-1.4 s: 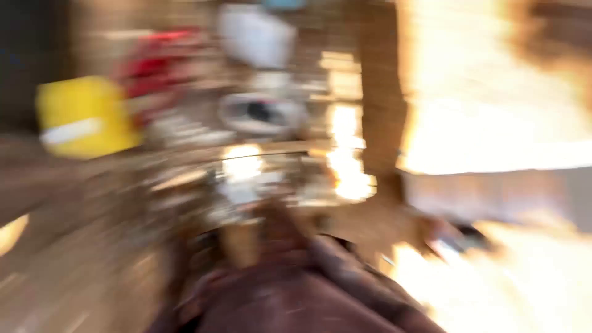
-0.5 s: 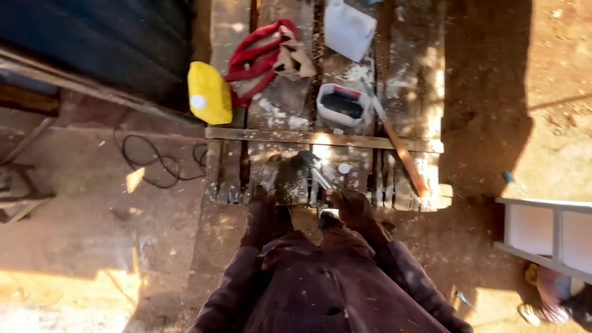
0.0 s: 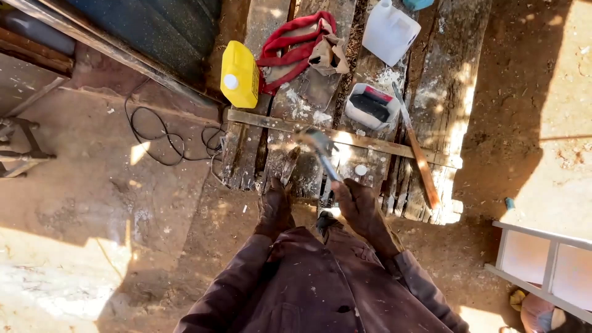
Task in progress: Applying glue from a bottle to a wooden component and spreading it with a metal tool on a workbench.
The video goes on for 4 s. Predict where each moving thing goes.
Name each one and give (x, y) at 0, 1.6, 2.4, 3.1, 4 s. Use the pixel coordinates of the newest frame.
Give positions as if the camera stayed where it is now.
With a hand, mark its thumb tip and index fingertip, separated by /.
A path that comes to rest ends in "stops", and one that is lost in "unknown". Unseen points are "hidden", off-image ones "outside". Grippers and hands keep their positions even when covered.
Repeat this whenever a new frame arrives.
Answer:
metal claw hammer: (326, 164) (319, 152) (325, 147) (334, 173) (315, 147)
worn brown paintbrush: (285, 169) hidden (282, 161) (276, 161) (271, 160)
right hand: (342, 182)/(338, 203) (330, 177)/(337, 193) (331, 171)/(330, 179) (348, 191)/(348, 209) (329, 168)/(324, 189)

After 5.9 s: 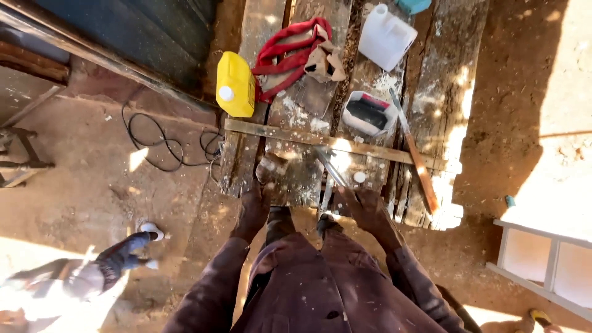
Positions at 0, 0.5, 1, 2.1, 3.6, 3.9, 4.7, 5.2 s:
metal claw hammer: (333, 171) (341, 189) (354, 182) (353, 205) (384, 202) (391, 200) (384, 200) (364, 195)
worn brown paintbrush: (269, 170) (280, 172) hidden (285, 182) hidden (278, 158) (289, 175) (289, 173)
left hand: (271, 183)/(261, 182) (275, 181)/(266, 185) (275, 171)/(266, 171) (272, 186)/(268, 191) (253, 162)/(249, 166) (260, 172)/(258, 175) (291, 176)/(271, 178) (259, 143)/(251, 144)
right hand: (348, 191)/(344, 183) (354, 203)/(363, 225) (363, 199)/(371, 222) (361, 221)/(369, 244) (391, 227)/(395, 245) (398, 228)/(402, 249) (391, 225)/(399, 243) (381, 225)/(389, 240)

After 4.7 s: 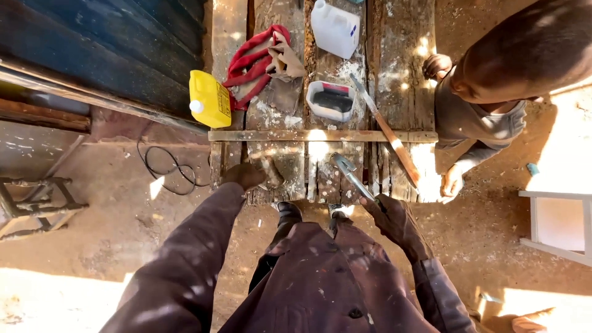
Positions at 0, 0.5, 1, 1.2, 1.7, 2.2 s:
metal claw hammer: (353, 179) (332, 177) (352, 184) (346, 184) (337, 185) (328, 184)
worn brown paintbrush: (267, 173) (264, 170) (260, 167) (241, 104) (251, 165) (236, 163)
left hand: (267, 173)/(253, 179) (238, 149)/(232, 152) (244, 144)/(238, 148) (235, 129)/(229, 126) (243, 177)/(239, 168) (249, 177)/(240, 176)
right hand: (363, 202)/(376, 220) (351, 202)/(364, 217) (364, 206)/(373, 221) (355, 204)/(367, 219) (347, 206)/(363, 221) (343, 206)/(355, 221)

